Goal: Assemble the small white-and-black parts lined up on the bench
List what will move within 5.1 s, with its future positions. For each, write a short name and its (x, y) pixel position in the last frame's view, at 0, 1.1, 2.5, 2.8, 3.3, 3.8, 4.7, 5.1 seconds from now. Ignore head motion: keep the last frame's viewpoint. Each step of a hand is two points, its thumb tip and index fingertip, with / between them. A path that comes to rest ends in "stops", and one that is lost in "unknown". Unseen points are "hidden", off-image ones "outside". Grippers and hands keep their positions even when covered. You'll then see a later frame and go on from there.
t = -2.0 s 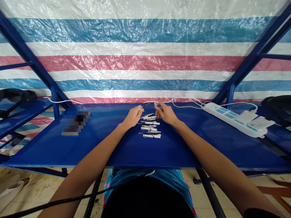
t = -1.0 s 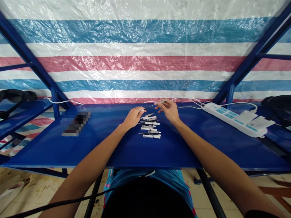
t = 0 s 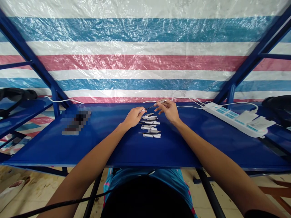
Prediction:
translucent grey pen grip section: (160, 103) (154, 109) (153, 111) (153, 111) (153, 113) (152, 114) stops
right hand: (155, 102)/(156, 104) (148, 111)/(149, 110) (147, 114)/(147, 113) (147, 114)/(147, 114) (146, 113)/(149, 116) (147, 111)/(152, 120) (150, 108)/(154, 117) (150, 113)/(152, 112)

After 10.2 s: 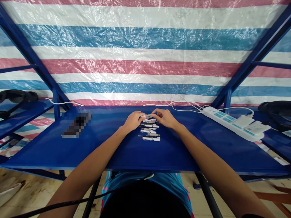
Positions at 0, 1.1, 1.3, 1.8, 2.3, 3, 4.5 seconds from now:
right hand: (150, 115)/(151, 117) (150, 116)/(154, 118) (150, 114)/(156, 120) (150, 116)/(150, 117) (150, 117)/(152, 119) (150, 115)/(155, 122) (150, 116)/(152, 122)

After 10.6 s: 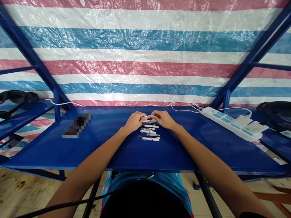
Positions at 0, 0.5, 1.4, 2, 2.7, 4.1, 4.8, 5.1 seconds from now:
white pen barrel with ink refill: (143, 117) (143, 117) (143, 116) (143, 117) (143, 116) (132, 108) (123, 109) (123, 109)
translucent grey pen grip section: (150, 116) (149, 116) (150, 116) (150, 116) (150, 116) (142, 112) (131, 119) (131, 119)
left hand: (146, 117)/(147, 119) (145, 117)/(144, 121) (145, 115)/(144, 119) (144, 116)/(144, 121) (145, 115)/(143, 118) (128, 98)/(129, 106) (117, 101)/(120, 108) (118, 102)/(120, 110)
right hand: (149, 115)/(150, 119) (150, 115)/(150, 118) (150, 115)/(150, 119) (150, 116)/(149, 118) (149, 115)/(153, 121) (148, 114)/(145, 109) (148, 114)/(146, 109) (151, 113)/(150, 108)

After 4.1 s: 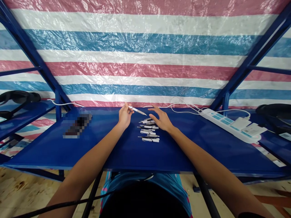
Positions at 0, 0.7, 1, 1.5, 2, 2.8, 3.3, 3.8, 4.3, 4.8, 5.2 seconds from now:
white pen barrel with ink refill: (132, 108) (123, 110) (123, 110) (124, 111) (125, 111) stops
translucent grey pen grip section: (142, 113) (131, 119) (132, 120) (133, 122) stops
left hand: (128, 99)/(129, 107) (118, 101)/(121, 109) (119, 103)/(121, 110) (123, 104)/(121, 111) (125, 105)/(122, 112) stops
right hand: (148, 115)/(146, 110) (148, 115)/(146, 110) (151, 114)/(150, 109) (152, 117)/(153, 114) stops

